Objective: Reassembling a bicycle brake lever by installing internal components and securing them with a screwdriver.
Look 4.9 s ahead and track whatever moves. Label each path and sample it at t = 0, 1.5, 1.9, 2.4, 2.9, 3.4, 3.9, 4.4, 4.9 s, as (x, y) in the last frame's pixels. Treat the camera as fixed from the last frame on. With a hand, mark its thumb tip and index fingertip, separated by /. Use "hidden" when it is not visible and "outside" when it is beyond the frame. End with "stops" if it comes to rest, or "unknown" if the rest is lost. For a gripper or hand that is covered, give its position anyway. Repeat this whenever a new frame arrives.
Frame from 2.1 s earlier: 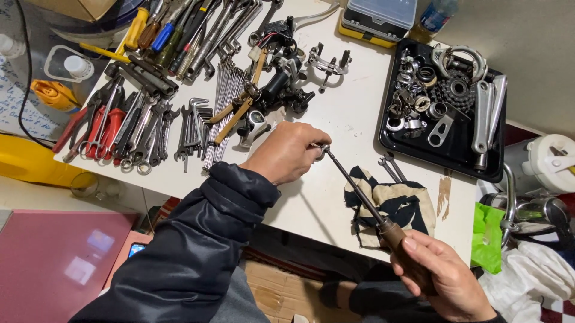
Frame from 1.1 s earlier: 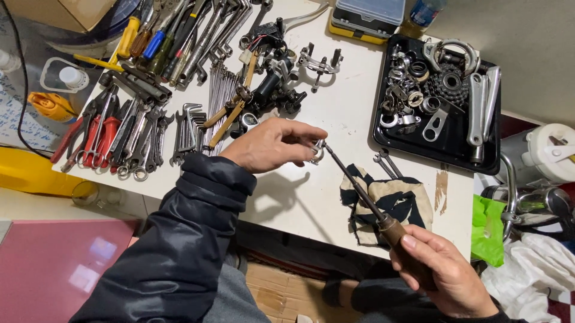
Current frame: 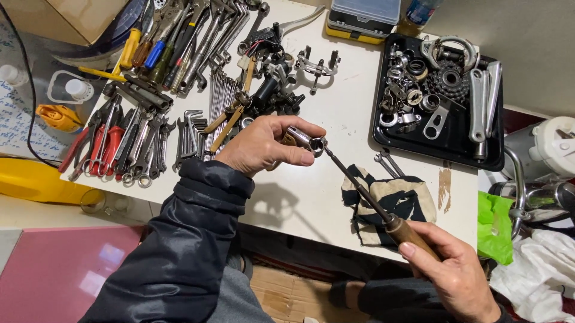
wooden-handled screwdriver: (386, 218) (385, 218) (386, 224) (384, 230) (379, 226) (405, 209) (421, 187) (430, 181) (422, 181)
brake lever with tan blade and metal clamp: (298, 139) (296, 140) (296, 144) (297, 146) (296, 146) (295, 143) (350, 181) (373, 197) (375, 183)
left hand: (314, 160)/(323, 137) (313, 156)/(316, 146) (316, 166)/(321, 155) (318, 168)/(322, 156) (315, 166)/(318, 155) (312, 114)/(317, 130) (378, 211)/(382, 151) (398, 232)/(398, 154) (385, 198)/(390, 168)
right hand: (403, 249)/(398, 229) (395, 250)/(408, 223) (399, 258)/(407, 231) (402, 264)/(403, 244) (397, 256)/(394, 244) (419, 237)/(403, 231) (397, 215)/(391, 207) (388, 208)/(398, 210) (384, 208)/(395, 199)

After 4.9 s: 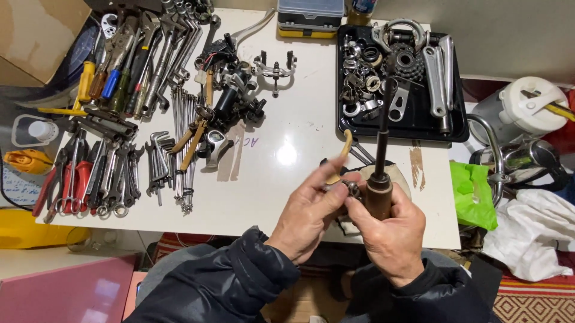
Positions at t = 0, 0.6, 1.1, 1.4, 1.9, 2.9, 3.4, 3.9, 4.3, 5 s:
wooden-handled screwdriver: (380, 166) (379, 182) (367, 213) (353, 218) (354, 222) (359, 221) (361, 226) (354, 224) stops
brake lever with tan blade and metal clamp: (335, 176) (325, 154) (281, 120) (278, 126) (275, 134) (274, 136) (277, 131) (273, 131) (267, 129) (268, 130)
left hand: (344, 189)/(348, 158) (338, 175)/(351, 158) (286, 123)/(304, 121) (280, 120)/(302, 130) (285, 119)/(303, 135) (305, 127)/(316, 145) (308, 125)/(323, 150) (303, 124)/(305, 141) stops
right hand: (349, 198)/(358, 187) (355, 220)/(357, 195) (370, 250)/(380, 214) (360, 251)/(368, 218) (360, 254)/(368, 221) (366, 242)/(385, 213) (370, 258)/(381, 221) (363, 257)/(371, 225) (360, 259)/(365, 226) (359, 260)/(360, 233)

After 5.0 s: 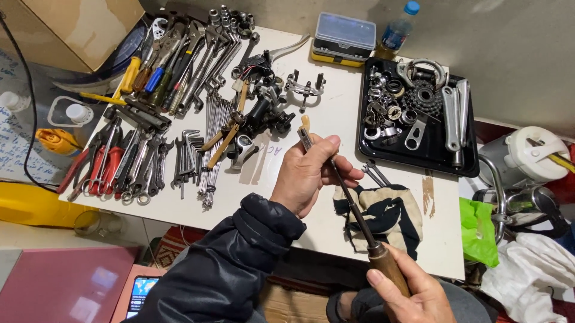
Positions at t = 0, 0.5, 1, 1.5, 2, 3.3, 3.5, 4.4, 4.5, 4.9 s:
wooden-handled screwdriver: (369, 238) (418, 198) (436, 212) (424, 206) (427, 200) (472, 203) stops
brake lever with tan blade and metal clamp: (305, 138) (258, 118) (292, 127) (303, 132) (306, 136) (348, 143) (343, 136) (366, 149) (356, 147) (356, 162)
black and cream striped cloth: (381, 215) (381, 215) (381, 215) (381, 215) (381, 215) (377, 179) (373, 177) (366, 197) (371, 198) (379, 192)
left hand: (336, 138)/(339, 157) (283, 111)/(286, 125) (304, 107)/(319, 136) (320, 126)/(330, 142) (323, 140)/(327, 141) (343, 138)/(367, 141) (344, 138)/(362, 135) (378, 164)/(381, 147) (367, 159)/(378, 151) (372, 183)/(362, 148)
right hand: (371, 272)/(373, 248) (423, 233)/(430, 206) (433, 236)/(445, 224) (420, 235)/(433, 215) (425, 211)/(430, 200) (380, 167)/(366, 153) (379, 169)/(373, 152) (377, 176)/(366, 169) (385, 173)/(378, 164) (401, 164)/(389, 159)

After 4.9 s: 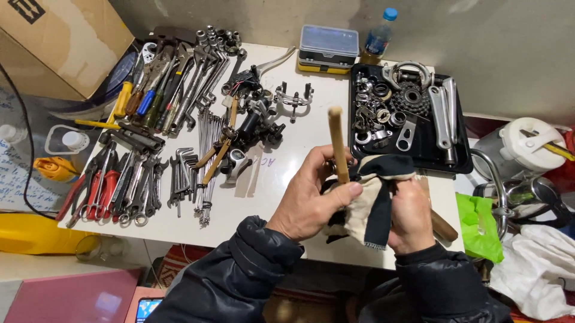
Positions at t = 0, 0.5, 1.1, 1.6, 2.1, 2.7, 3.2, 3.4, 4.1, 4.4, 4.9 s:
brake lever with tan blade and metal clamp: (342, 170) (362, 209) (359, 212) (356, 192) (355, 200) (350, 203) (353, 210) (352, 212) (352, 202) (339, 192) (344, 203)
black and cream striped cloth: (371, 197) (379, 198) (376, 201) (376, 206) (369, 199) (369, 199) (365, 195) (361, 195) (362, 190) (358, 192) (369, 192)
left hand: (358, 190)/(347, 156) (353, 214)/(372, 175) (361, 190)/(360, 168) (346, 168)/(348, 170) (350, 174)/(350, 185) (352, 175)/(351, 186) (350, 180)/(350, 187) (343, 181)/(343, 190) (346, 173)/(347, 182) (335, 166)/(337, 174) (345, 179)/(342, 191)
right hand: (391, 168)/(379, 163) (371, 193)/(367, 190) (366, 186)/(362, 188) (384, 178)/(377, 173) (364, 182)/(365, 174) (358, 191)/(355, 190) (362, 201)/(357, 191) (360, 204)/(356, 200) (358, 190)/(357, 181) (382, 175)/(378, 166) (400, 170)/(397, 159)

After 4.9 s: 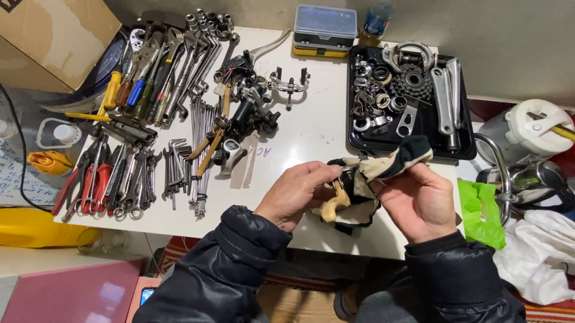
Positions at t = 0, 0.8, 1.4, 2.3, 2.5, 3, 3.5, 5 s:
brake lever with tan blade and metal clamp: (340, 193) (340, 189) (314, 172) (333, 190) (341, 202) (345, 202) (345, 201) (339, 206)
left hand: (341, 168)/(338, 181) (339, 165)/(341, 176) (307, 148)/(315, 155) (331, 161)/(333, 167) (342, 166)/(338, 169) (344, 171)/(347, 176) (346, 170)/(348, 173) (345, 169)/(346, 169)
right hand: (398, 158)/(395, 146) (372, 185)/(373, 164) (433, 166)/(435, 164) (381, 173)/(371, 166) (351, 182)/(349, 167) (355, 183)/(352, 177) (359, 185)/(357, 176) (357, 183)/(358, 174)

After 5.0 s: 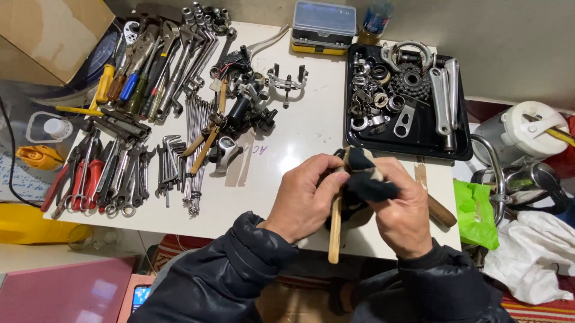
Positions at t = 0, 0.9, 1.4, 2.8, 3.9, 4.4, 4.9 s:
brake lever with tan blade and metal clamp: (337, 206) (341, 209) (349, 218) (343, 204) (346, 213) (350, 195) (346, 201)
black and cream striped cloth: (364, 181) (369, 184) (364, 182) (366, 190) (367, 192) (360, 192) (375, 182)
left hand: (344, 169)/(345, 169) (351, 176)/(347, 172) (353, 197)/(351, 187) (348, 182)/(345, 172) (355, 189)/(351, 179) (351, 195)/(348, 188) (350, 177)/(347, 170)
right hand: (355, 184)/(357, 174) (388, 170)/(381, 170) (359, 171)/(355, 167) (373, 174)/(365, 165) (366, 179)/(364, 171) (359, 186)/(352, 175) (401, 166)/(387, 144)

